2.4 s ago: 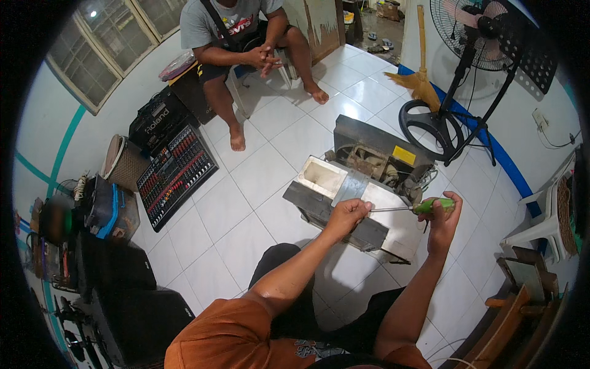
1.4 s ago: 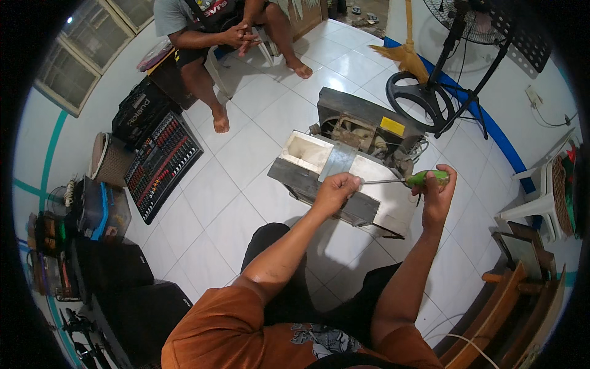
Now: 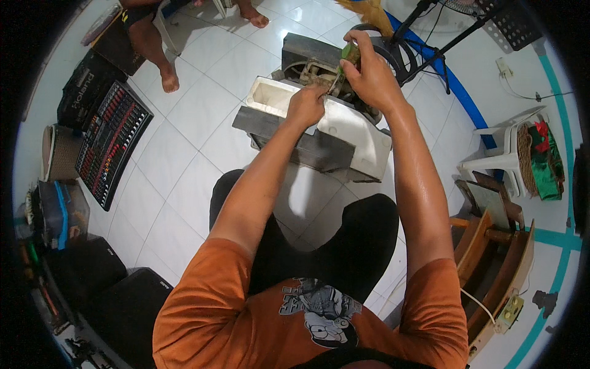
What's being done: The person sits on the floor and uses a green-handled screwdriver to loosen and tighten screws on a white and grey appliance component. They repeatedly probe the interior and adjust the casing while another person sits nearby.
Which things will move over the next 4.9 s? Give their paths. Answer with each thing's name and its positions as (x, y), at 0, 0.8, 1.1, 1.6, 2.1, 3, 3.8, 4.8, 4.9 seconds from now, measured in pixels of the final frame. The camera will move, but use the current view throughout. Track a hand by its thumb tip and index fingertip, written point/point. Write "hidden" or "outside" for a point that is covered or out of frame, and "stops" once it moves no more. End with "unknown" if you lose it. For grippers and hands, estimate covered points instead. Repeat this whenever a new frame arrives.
green-handled screwdriver: (344, 63) (340, 72) (338, 75) (418, 131) (414, 136) (393, 139) (389, 140) (338, 62) (334, 61)
left hand: (321, 99)/(326, 89) (327, 96)/(327, 88) (328, 93)/(325, 90) (299, 82)/(293, 85) (290, 96)/(281, 102) (288, 97)/(278, 104) (292, 98)/(282, 105) (286, 87)/(292, 85) (291, 87)/(297, 82)
right hand: (344, 62)/(349, 39) (337, 58)/(354, 40) (341, 57)/(350, 43) (432, 146)/(424, 145) (432, 149)/(425, 149) (415, 139)/(412, 141) (411, 139)/(409, 140) (354, 24)/(341, 41) (347, 22)/(332, 40)

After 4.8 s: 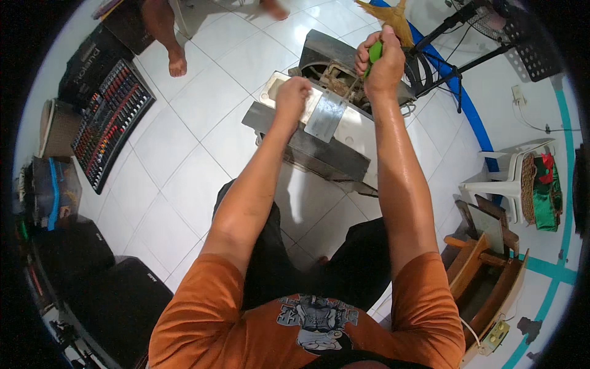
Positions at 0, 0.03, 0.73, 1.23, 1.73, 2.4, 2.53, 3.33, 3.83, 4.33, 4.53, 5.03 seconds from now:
green-handled screwdriver: (369, 66) (365, 64) (348, 56) (341, 54) (336, 58) (338, 54) (343, 57) (342, 55) (344, 62) (344, 60) (345, 61) (352, 55)
left hand: (304, 84)/(311, 82) (310, 84)/(316, 80) (324, 93)/(332, 81) (323, 90)/(329, 81) (328, 93)/(327, 83) (330, 94)/(327, 84) (330, 94)/(327, 83) (329, 95)/(325, 85) (327, 94)/(323, 84) (290, 87)/(295, 75) (312, 118)/(319, 103) (350, 146)/(355, 157)
right hand: (394, 29)/(375, 44) (385, 26)/(366, 41) (369, 26)/(349, 38) (359, 16)/(347, 30) (326, 38)/(345, 34) (337, 39)/(339, 30) (342, 43)/(345, 33) (338, 47)/(345, 34) (345, 47)/(354, 37) (340, 45)/(355, 39) (343, 45)/(359, 38) (355, 50)/(359, 36)

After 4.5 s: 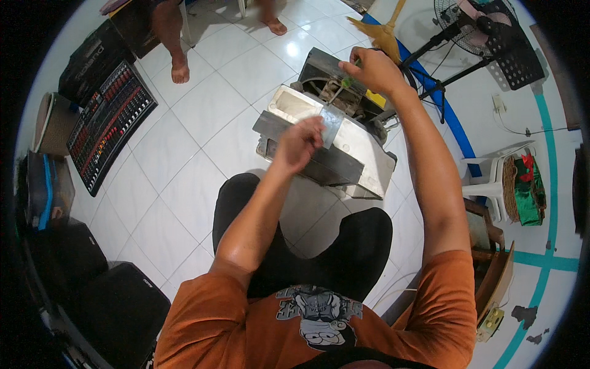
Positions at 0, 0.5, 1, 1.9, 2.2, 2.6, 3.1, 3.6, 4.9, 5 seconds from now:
green-handled screwdriver: (346, 82) (352, 77) (347, 77) (355, 137) (361, 153) (383, 143) (376, 113) (371, 107) (368, 91) (370, 92)
left hand: (316, 130)/(321, 118) (348, 156)/(351, 165) (322, 130)/(328, 135) (294, 109)/(304, 116) (307, 120)/(314, 128) (338, 139)/(336, 139) (329, 150)/(328, 142) (330, 147)/(327, 144) (304, 113)/(308, 126) (304, 112)/(308, 125)
right hand: (345, 68)/(358, 62) (355, 72)/(358, 60) (343, 72)/(355, 63) (376, 143)/(392, 138) (376, 163)/(392, 157) (393, 150)/(407, 139) (385, 113)/(395, 104) (378, 104)/(387, 94) (367, 78)/(377, 74) (368, 79)/(379, 76)

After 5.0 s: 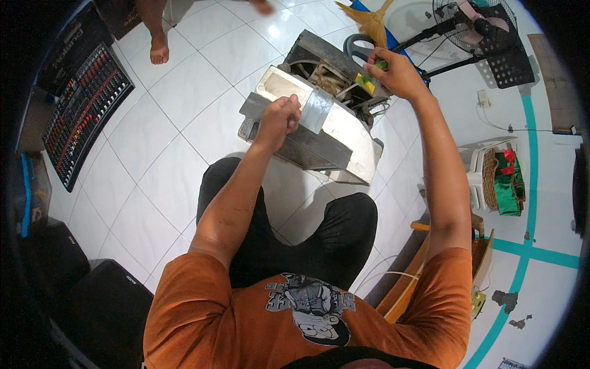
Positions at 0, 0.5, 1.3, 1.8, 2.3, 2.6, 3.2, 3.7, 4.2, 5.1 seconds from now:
right hand: (364, 66)/(375, 63) (365, 70)/(372, 61) (364, 67)/(373, 61) (365, 68)/(374, 62) (364, 67)/(372, 61) (364, 66)/(374, 60) (359, 70)/(366, 60) (359, 64)/(370, 51) stops

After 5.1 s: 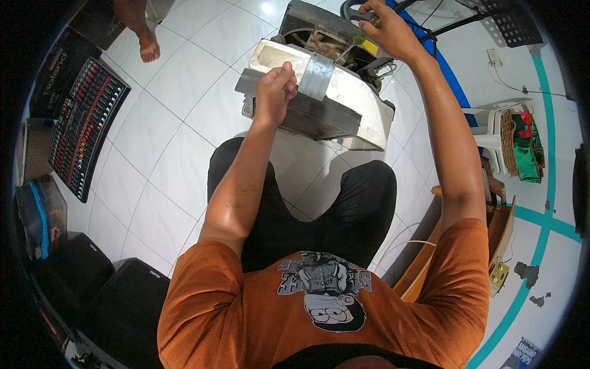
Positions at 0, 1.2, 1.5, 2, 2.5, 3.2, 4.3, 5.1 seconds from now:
green-handled screwdriver: (359, 39) (357, 37) (355, 38) (360, 34) (361, 36) (416, 48) (341, 30) (333, 28)
left hand: (288, 62)/(292, 75) (283, 69)/(288, 71) (327, 61)/(322, 54) (330, 66)/(324, 58) (329, 65)/(322, 57) (301, 39)/(298, 41) (305, 49)/(312, 47) (300, 45)/(308, 43)
right hand: (368, 24)/(368, 11) (353, 22)/(357, 11) (357, 26)/(359, 15) (355, 22)/(354, 13) (351, 29)/(352, 13) (424, 37)/(432, 32) (338, 20)/(347, 6) (331, 15)/(330, 3)

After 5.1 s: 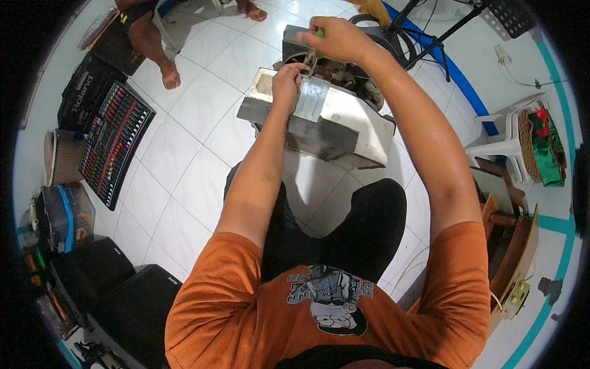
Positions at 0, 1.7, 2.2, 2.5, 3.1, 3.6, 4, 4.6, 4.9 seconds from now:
green-handled screwdriver: (316, 50) (315, 48) (317, 48) (323, 45) (349, 105) (345, 103) (329, 91) (318, 92) (319, 92)
left hand: (296, 69)/(304, 67) (286, 99)/(297, 96) (282, 94)/(288, 96) (277, 92)/(283, 96) (290, 97)/(294, 99) (292, 98)/(296, 100) (300, 119)/(310, 110) (296, 121)/(306, 113) (298, 119)/(305, 113)
right hand: (311, 38)/(309, 26) (303, 39)/(315, 27) (308, 36)/(317, 24) (316, 36)/(327, 20) (372, 103)/(386, 95) (364, 107)/(379, 95) (334, 86)/(341, 70) (316, 88)/(320, 68) (323, 92)/(326, 72)

